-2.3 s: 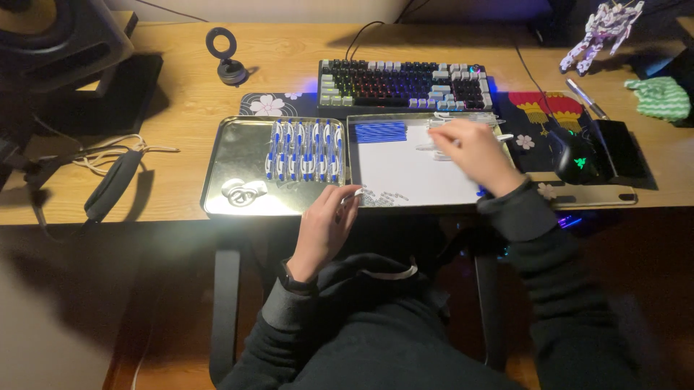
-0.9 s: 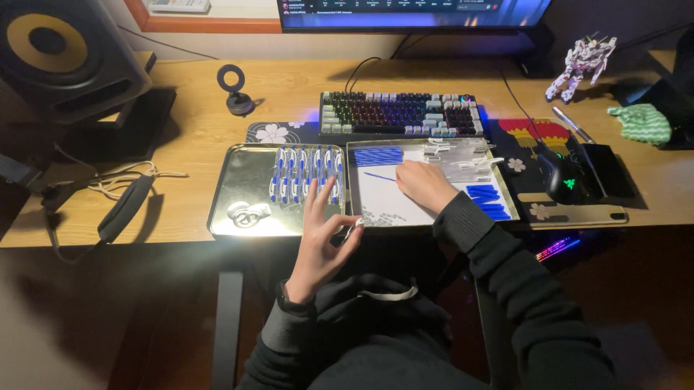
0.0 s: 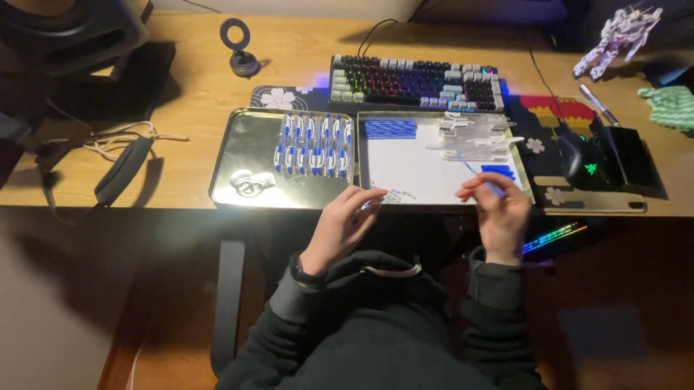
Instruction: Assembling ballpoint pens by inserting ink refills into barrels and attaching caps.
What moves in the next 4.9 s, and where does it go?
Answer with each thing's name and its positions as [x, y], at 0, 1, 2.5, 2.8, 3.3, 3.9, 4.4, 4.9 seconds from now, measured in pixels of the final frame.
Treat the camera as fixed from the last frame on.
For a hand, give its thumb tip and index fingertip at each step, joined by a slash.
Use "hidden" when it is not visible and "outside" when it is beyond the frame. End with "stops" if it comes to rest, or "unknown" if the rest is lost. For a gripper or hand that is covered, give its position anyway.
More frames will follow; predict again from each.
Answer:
clear pen barrel with white clip: [365, 207] [372, 211] [368, 204] [378, 212] [381, 215] [383, 210] stops
thin blue ink refill: [476, 174] [416, 195] hidden hidden hidden hidden hidden hidden
blue pen cap piece: hidden hidden [496, 173] [426, 191] [415, 204] [410, 201] [402, 201] [397, 204]
left hand: [379, 209]/[388, 192] [391, 209]/[391, 204] [389, 204]/[391, 195] [398, 211]/[403, 205] [405, 215]/[410, 204] [404, 211]/[404, 202] stops
right hand: [478, 186]/[479, 175] [433, 190]/[447, 177] [488, 178]/[486, 172] [432, 186]/[431, 175] [423, 199]/[426, 190] [416, 201]/[417, 188] [404, 202]/[402, 194] [400, 208]/[397, 202]

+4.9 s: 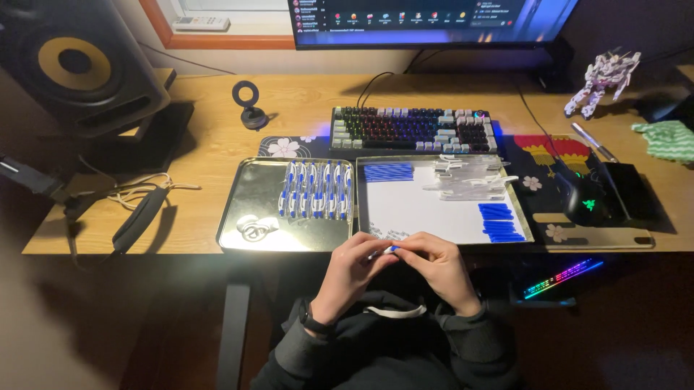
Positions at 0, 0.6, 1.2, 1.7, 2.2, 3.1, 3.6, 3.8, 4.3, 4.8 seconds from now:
clear pen barrel with white clip: [382, 252] [381, 234] [373, 231] [373, 235] [369, 235] [365, 243] [365, 249] [359, 248] [277, 214] [275, 208]
blue pen cap piece: [393, 249] [407, 230] [398, 232] hidden hidden hidden hidden hidden hidden hidden
left hand: [395, 257]/[395, 244] [362, 239]/[360, 224] [351, 223]/[360, 224] [368, 234]/[375, 226] [369, 233]/[372, 222] [386, 246]/[388, 233] [385, 251]/[388, 238] [379, 245]/[386, 235] [289, 217]/[281, 199] [275, 223]/[279, 197]
right hand: [395, 252]/[392, 246] [422, 230]/[418, 225] [414, 236]/[402, 227] [411, 239]/[396, 229] [412, 235]/[390, 224] [408, 240]/[393, 241] [414, 244]/[404, 245] [419, 238]/[399, 239] [416, 237]/[398, 233] [408, 240]/[394, 240]

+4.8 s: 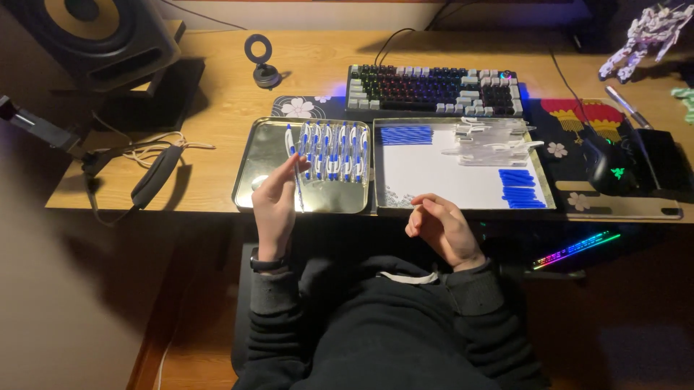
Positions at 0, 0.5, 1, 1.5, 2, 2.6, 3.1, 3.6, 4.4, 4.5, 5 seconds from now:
clear pen barrel with white clip: [294, 163] [278, 160] [280, 153] [294, 143] stops
left hand: [292, 181]/[297, 153] [275, 172]/[277, 157] [284, 167]/[285, 167] [306, 152]/[299, 158] [322, 157]/[302, 141] [418, 228]/[424, 218] [427, 233]/[434, 225] [449, 266]/[451, 213] [436, 251]/[430, 199] [436, 251]/[431, 198] [432, 240]/[431, 200]
right hand: [426, 203]/[411, 202] [423, 203]/[410, 204] [420, 202]/[406, 202] [419, 203]/[405, 203] [418, 203]/[404, 204] [435, 199]/[421, 198] [486, 208]/[461, 154] [481, 225]/[463, 158] [445, 226]/[436, 166] [442, 226]/[432, 166] [440, 192]/[435, 177]

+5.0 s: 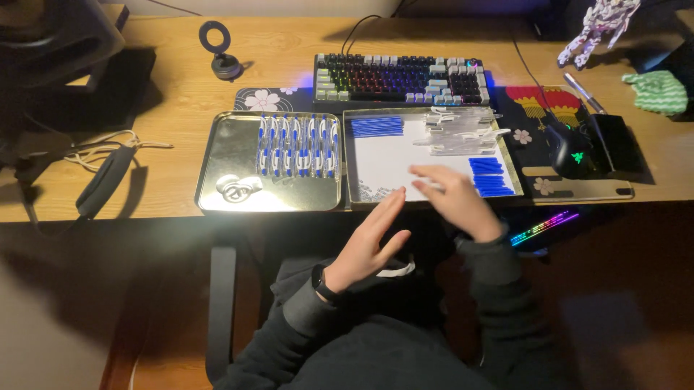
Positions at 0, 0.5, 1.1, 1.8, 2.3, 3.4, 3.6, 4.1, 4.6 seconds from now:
clear pen barrel with white clip: hidden [455, 154] [431, 162] [369, 211] [368, 202] [385, 215] [381, 219] [384, 216] [382, 213]
small metal spring: hidden hidden hidden hidden hidden [420, 179] [420, 198] [404, 211] hidden
left hand: [409, 235]/[405, 194] [415, 239]/[422, 232] [406, 229]/[413, 231] [373, 202]/[377, 204] [375, 208]/[373, 203] [386, 225]/[387, 211] [386, 228]/[380, 214] [387, 225]/[384, 215] [386, 222]/[382, 213]
right hand: [414, 184]/[408, 169] [449, 166]/[449, 152] [431, 166]/[435, 166] [401, 178]/[397, 170] [397, 187]/[398, 184] [417, 174]/[416, 169] [419, 197]/[418, 192] [400, 206]/[398, 205] [400, 206]/[397, 204]

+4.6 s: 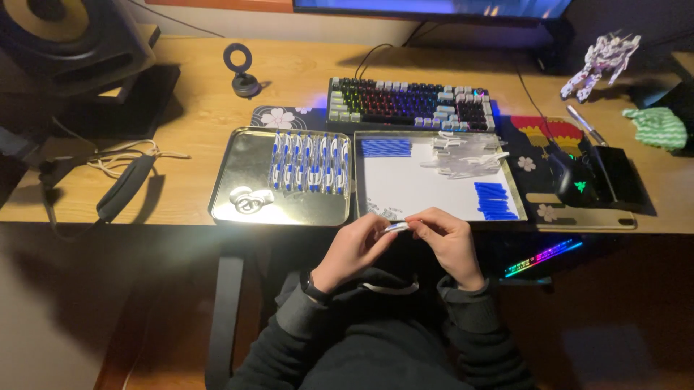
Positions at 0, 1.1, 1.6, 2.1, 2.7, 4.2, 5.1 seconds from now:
clear pen barrel with white clip: [390, 229] [387, 223] [389, 225] [386, 220] [380, 214] [376, 229] [379, 231]
thin blue ink refill: hidden [387, 157] [386, 158] [399, 183] [447, 190] hidden hidden
left hand: [394, 237]/[390, 228] [391, 231]/[387, 224] [392, 233]/[388, 226] [388, 230]/[386, 223] [385, 224]/[394, 203] [388, 234]/[395, 217] [394, 234]/[402, 221]
right hand: [408, 222]/[405, 220] [388, 180]/[397, 162] [388, 175]/[396, 160] [410, 193]/[420, 196] [453, 199]/[443, 190] [439, 204]/[435, 202] [476, 197]/[477, 196]

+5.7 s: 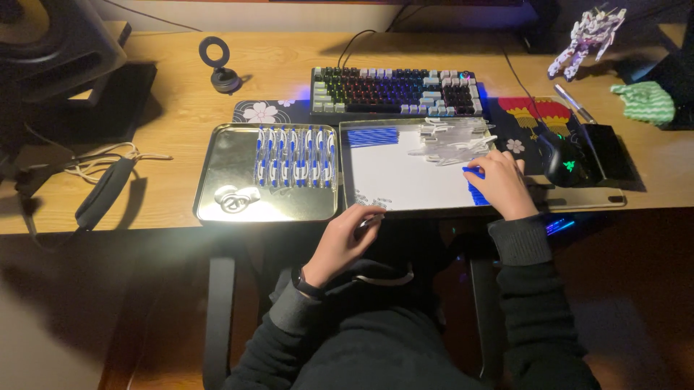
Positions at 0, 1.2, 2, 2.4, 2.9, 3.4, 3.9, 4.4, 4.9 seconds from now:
clear pen barrel with white clip: [365, 222] [368, 222] [365, 226] [359, 222] [365, 225] [366, 227] [376, 222] [382, 216] [388, 210]
blue pen cap piece: [474, 170] [470, 173] [382, 219] [386, 214] [386, 218] [386, 220] [390, 218] [399, 212] [407, 206]
right hand: [466, 174]/[468, 169] [453, 167]/[447, 156] [387, 213]/[393, 207] [395, 204]/[399, 202] [389, 213]/[393, 211] [388, 214]/[396, 215] [390, 208]/[399, 215] [385, 220]/[388, 218] [418, 194]/[420, 198]

